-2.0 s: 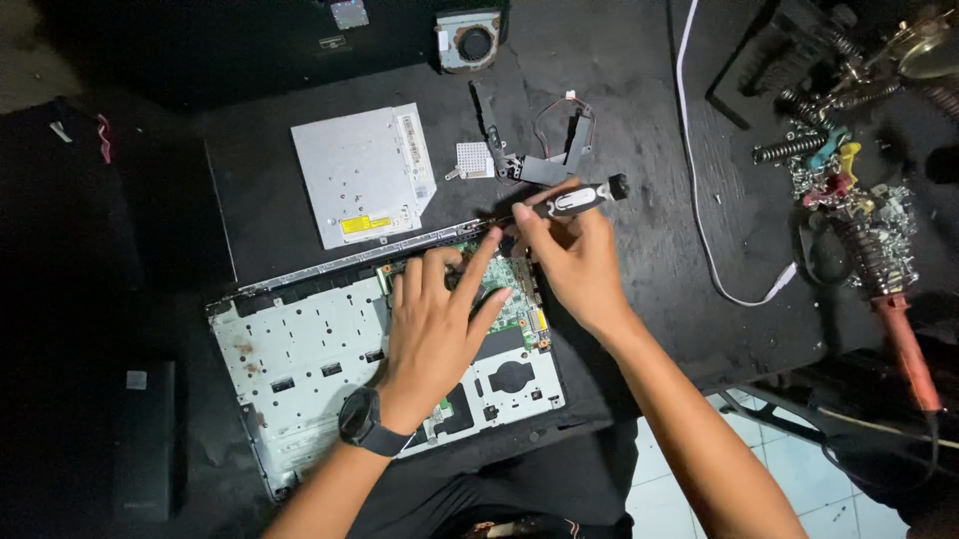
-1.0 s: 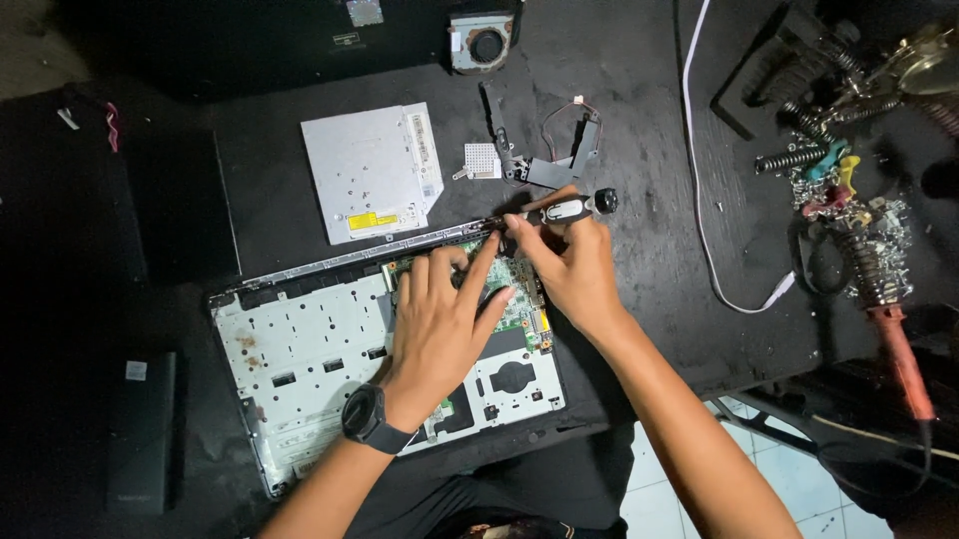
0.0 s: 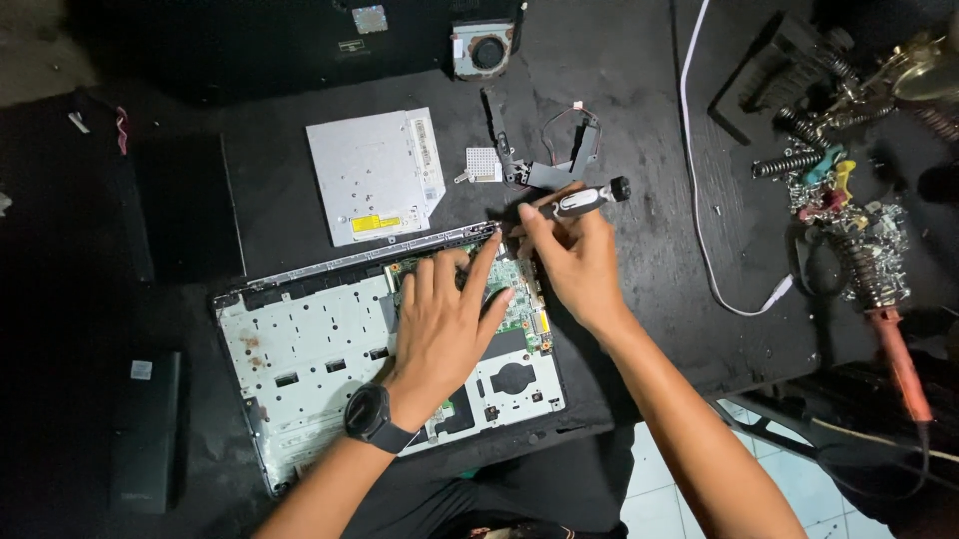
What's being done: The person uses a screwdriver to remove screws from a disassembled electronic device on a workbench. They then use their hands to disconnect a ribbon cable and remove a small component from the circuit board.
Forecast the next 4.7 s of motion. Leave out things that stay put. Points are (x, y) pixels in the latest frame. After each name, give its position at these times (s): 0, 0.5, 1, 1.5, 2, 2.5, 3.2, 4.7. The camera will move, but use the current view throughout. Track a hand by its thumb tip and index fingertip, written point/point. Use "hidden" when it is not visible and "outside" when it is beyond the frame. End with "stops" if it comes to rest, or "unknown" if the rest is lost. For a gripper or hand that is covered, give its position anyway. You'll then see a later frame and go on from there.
black and white screwdriver: (574, 202) (567, 204) (569, 204) (563, 204) (575, 199) (572, 200) (562, 208) (562, 342)
left hand: (511, 292)/(494, 238) (512, 290)/(493, 237) (512, 291)/(493, 238) (511, 291)/(492, 238) (508, 293)/(497, 241) (506, 296)/(497, 250) (502, 295)/(493, 250) (367, 408)/(351, 357)
right hand: (522, 209)/(528, 209) (520, 215)/(528, 215) (517, 212)/(522, 212) (513, 215)/(522, 211) (525, 210)/(530, 213) (523, 211)/(528, 214) (510, 217)/(521, 217) (548, 337)/(530, 324)

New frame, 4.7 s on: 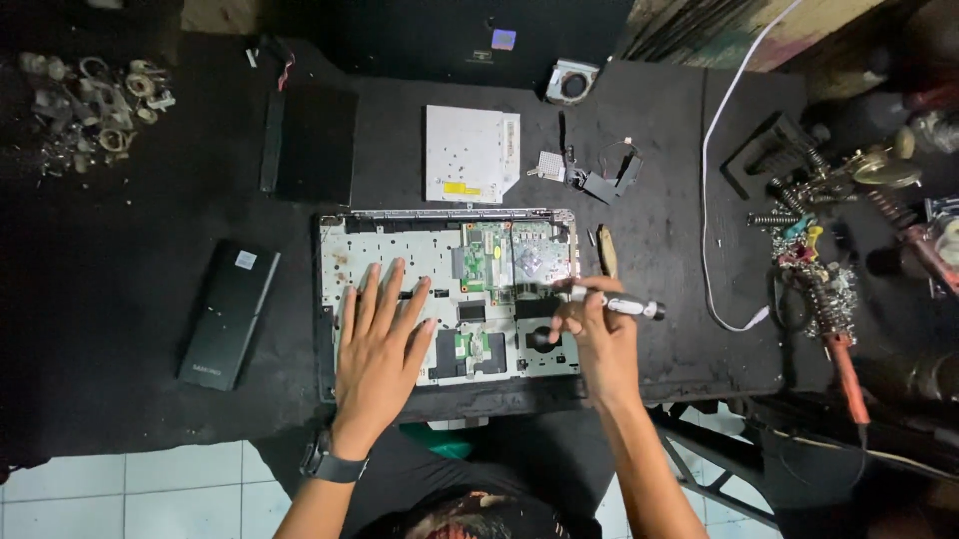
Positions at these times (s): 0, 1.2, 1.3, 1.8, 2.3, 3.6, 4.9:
black and white screwdriver: (602, 301) (525, 147) (525, 146) (526, 147) (533, 145) (538, 148) (644, 409)
left hand: (436, 323)/(431, 281) (482, 308)/(468, 258) (482, 308)/(467, 258) (482, 306)/(467, 257) (482, 308)/(469, 260) (469, 171)/(465, 164) (523, 400)/(525, 385)
right hand: (594, 293)/(576, 286) (506, 143)/(562, 118) (506, 142)/(560, 118) (509, 144)/(561, 121) (514, 141)/(571, 119) (525, 141)/(583, 123) (594, 414)/(704, 408)

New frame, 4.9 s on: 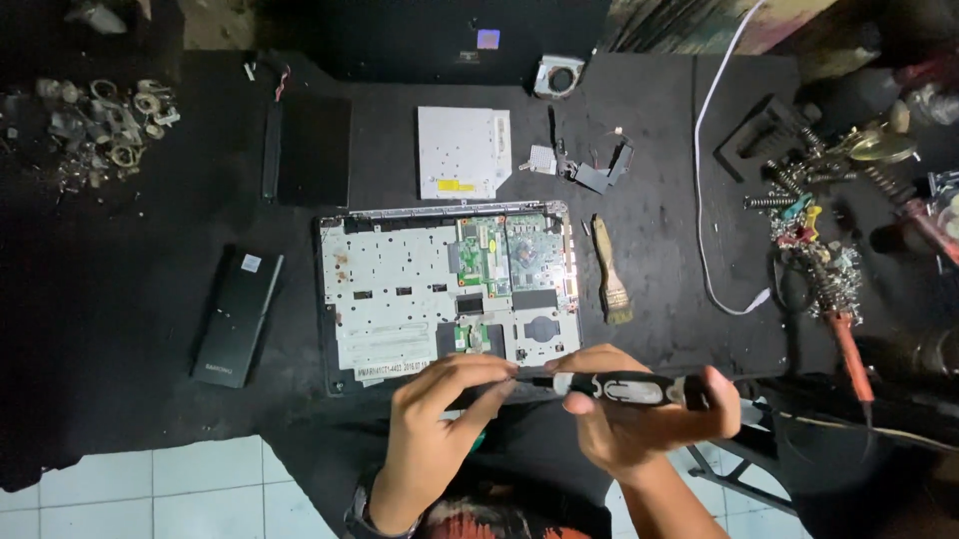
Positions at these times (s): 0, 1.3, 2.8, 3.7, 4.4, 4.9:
black and white screwdriver: (617, 388) (537, 346) (485, 207) (479, 210) (487, 202) (487, 201)
left hand: (509, 387)/(511, 372) (493, 362)/(487, 351) (493, 301)/(468, 252) stops
right hand: (572, 396)/(672, 383) (511, 375)/(572, 329) (476, 229)/(501, 189) (466, 220)/(496, 174) (463, 221)/(508, 173) (472, 219)/(505, 172)

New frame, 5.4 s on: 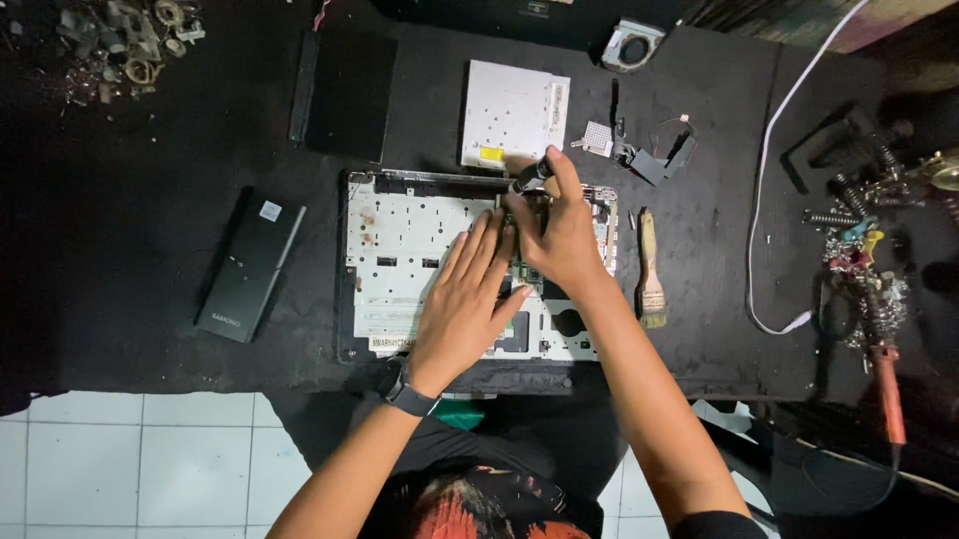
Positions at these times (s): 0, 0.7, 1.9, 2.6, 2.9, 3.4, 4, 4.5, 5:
black and white screwdriver: (529, 177) (531, 179) (546, 151) (567, 98) (655, 218) (675, 377) (693, 427) (675, 440) (637, 397)
left hand: (531, 287)/(511, 234) (533, 287)/(511, 231) (529, 289)/(511, 229) (529, 291)/(510, 226) (519, 299)/(518, 263) (585, 397)/(576, 367) (574, 402)/(571, 391) (567, 397)/(569, 385) (557, 379)/(563, 366)
right hand: (505, 198)/(541, 143) (521, 197)/(557, 147) (517, 164)/(584, 107) (537, 102)/(612, 61) (600, 226)/(726, 189) (639, 376)/(768, 364) (632, 414)/(789, 428) (613, 413)/(758, 473) (604, 397)/(690, 422)

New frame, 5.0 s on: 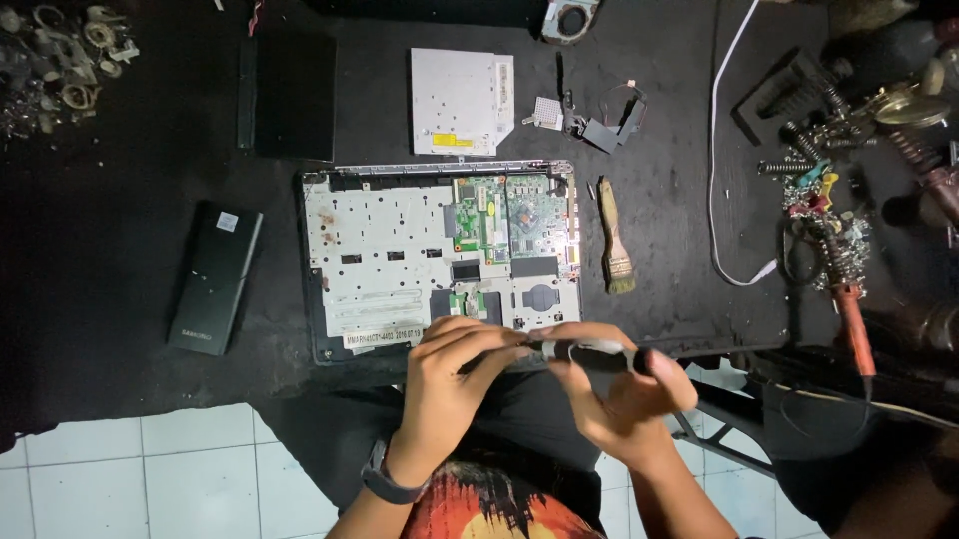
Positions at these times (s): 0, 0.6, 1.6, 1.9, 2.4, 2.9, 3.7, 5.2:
black and white screwdriver: (589, 353) (532, 252) (505, 265) (509, 254) (498, 266) (500, 261) stops
left hand: (522, 350)/(525, 337) (476, 242)/(464, 218) (479, 245)/(467, 222) (480, 245)/(468, 221) (466, 258)/(478, 210) stops
right hand: (563, 359)/(634, 368) (514, 260)/(562, 232) (495, 268)/(511, 251) (491, 266)/(509, 235) (489, 266)/(493, 248) (496, 269)/(505, 248) (487, 266)/(504, 235) (499, 265)/(507, 236)

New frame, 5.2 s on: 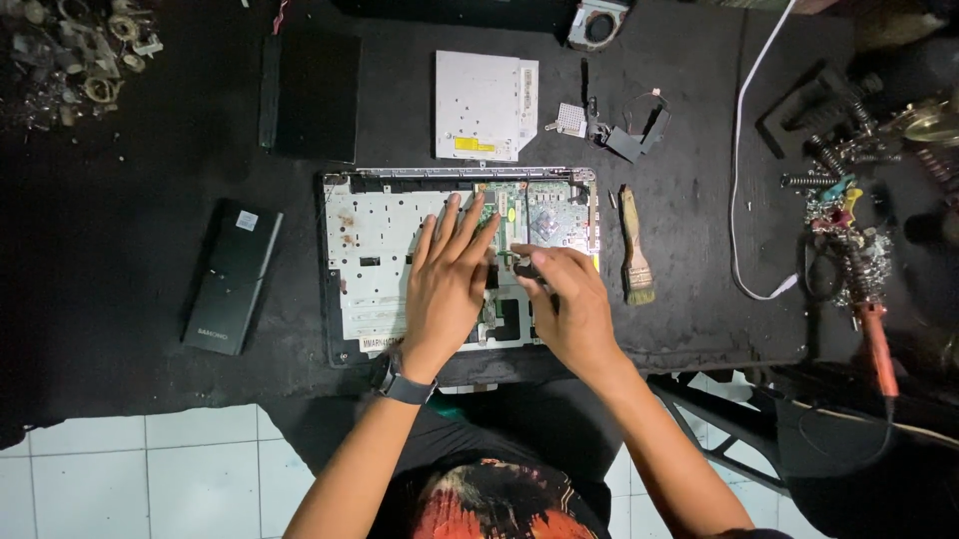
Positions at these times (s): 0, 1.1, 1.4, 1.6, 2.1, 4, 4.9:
black and white screwdriver: (524, 265) (521, 272) (523, 266) (524, 268) (522, 272) (587, 446) (657, 140)
left hand: (485, 263)/(500, 216) (484, 262)/(498, 217) (484, 262)/(499, 217) (485, 260)/(499, 216) (487, 259)/(499, 217) outside (448, 300)/(442, 250)
right hand: (519, 273)/(532, 245) (527, 284)/(523, 259) (530, 277)/(531, 251) (529, 279)/(532, 259) (525, 280)/(533, 257) (568, 415)/(549, 407) (621, 158)/(637, 115)

